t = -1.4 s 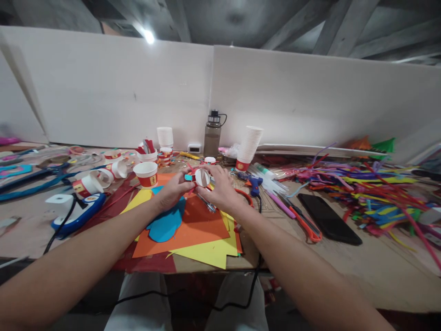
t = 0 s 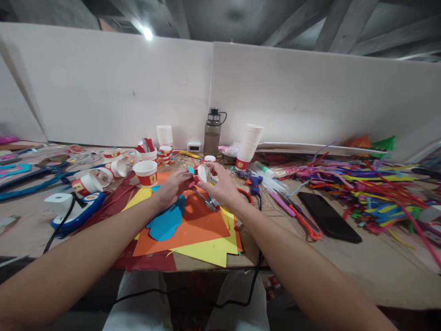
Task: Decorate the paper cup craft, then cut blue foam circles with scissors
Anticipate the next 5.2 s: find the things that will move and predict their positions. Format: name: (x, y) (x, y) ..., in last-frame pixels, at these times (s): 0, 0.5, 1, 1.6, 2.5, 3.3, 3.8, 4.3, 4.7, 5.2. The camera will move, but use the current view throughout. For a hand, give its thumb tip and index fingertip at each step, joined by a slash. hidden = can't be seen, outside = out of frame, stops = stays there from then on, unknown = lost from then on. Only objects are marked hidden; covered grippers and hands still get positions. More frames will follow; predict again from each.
red and white paper cup craft with blue tab: (201, 174) (206, 170) (204, 172) (203, 172) (201, 174) (214, 167) stops
left hand: (194, 175)/(198, 175) (200, 184)/(203, 174) (202, 179)/(203, 176) (197, 177)/(202, 174) (199, 176)/(201, 176) (196, 175)/(192, 175) (195, 172)/(195, 175) (193, 172)/(187, 174) (192, 173)/(191, 168) (192, 172)/(190, 169)
right hand: (199, 182)/(202, 167) (201, 175)/(207, 168) (200, 174)/(205, 171) (211, 171)/(211, 173) (206, 172)/(213, 169) (217, 166)/(223, 164) stops

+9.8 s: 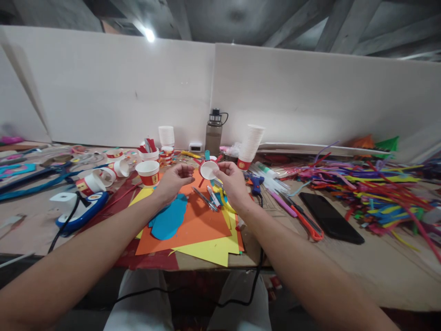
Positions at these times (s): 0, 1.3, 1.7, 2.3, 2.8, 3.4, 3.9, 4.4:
left hand: (197, 178)/(193, 170) (196, 178)/(194, 169) (196, 177)/(196, 167) (194, 178)/(194, 168) (193, 178)/(192, 165) (194, 174)/(193, 164) (188, 170)/(190, 167) (191, 168)/(191, 169)

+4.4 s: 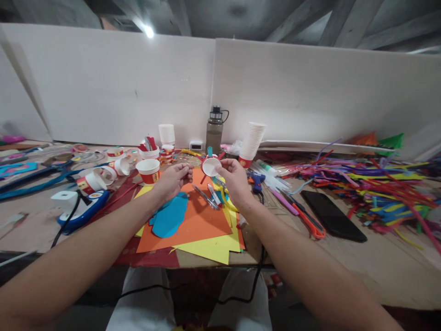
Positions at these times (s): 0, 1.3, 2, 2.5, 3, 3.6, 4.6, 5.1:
left hand: (191, 167)/(191, 168) (187, 164)/(187, 164) (184, 165)/(188, 164) (186, 163)/(185, 165) (190, 166)/(188, 161) (191, 168)/(188, 162) (195, 174)/(192, 163) (192, 176)/(193, 164)

